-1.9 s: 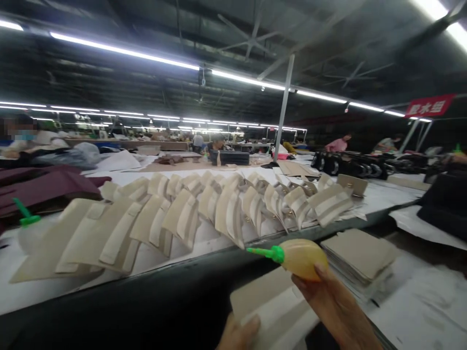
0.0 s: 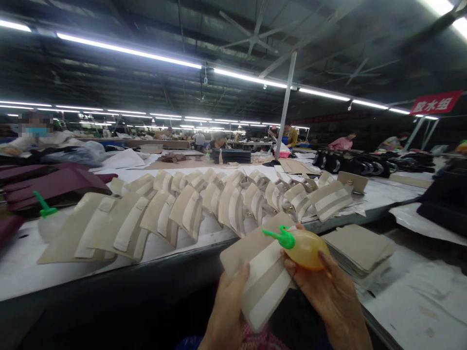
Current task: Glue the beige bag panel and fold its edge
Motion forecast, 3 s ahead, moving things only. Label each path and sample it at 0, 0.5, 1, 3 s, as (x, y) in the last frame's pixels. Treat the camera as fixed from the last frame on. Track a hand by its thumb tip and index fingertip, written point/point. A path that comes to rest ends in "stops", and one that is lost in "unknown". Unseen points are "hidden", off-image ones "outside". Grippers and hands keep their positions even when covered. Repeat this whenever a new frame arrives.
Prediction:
yellow glue bottle with green nozzle: (304, 249) (313, 260) (293, 251) (303, 261)
beige bag panel with strap: (259, 269) (266, 283) (260, 285) (263, 286)
left hand: (247, 259)/(243, 255) (255, 272)/(254, 259) (253, 271)/(255, 258) (250, 282)/(250, 266)
right hand: (315, 248)/(304, 232) (318, 266)/(314, 233) (289, 270)/(298, 213) (288, 263)/(315, 237)

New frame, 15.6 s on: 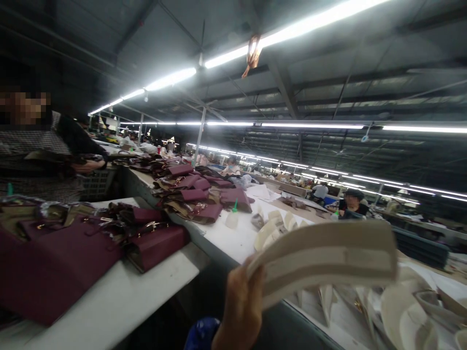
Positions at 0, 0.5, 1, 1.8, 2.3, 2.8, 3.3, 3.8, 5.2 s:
beige bag panel with strap: (321, 261) outside hidden hidden hidden hidden hidden hidden hidden

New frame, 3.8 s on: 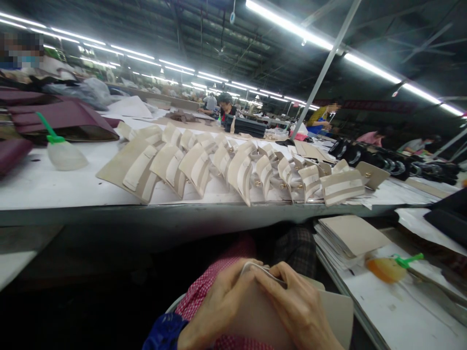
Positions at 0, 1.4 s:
beige bag panel with strap: (274, 311) (264, 287)
left hand: (258, 268)/(268, 274) (243, 263)/(253, 259)
right hand: (273, 284)/(254, 268) (291, 264)/(287, 253)

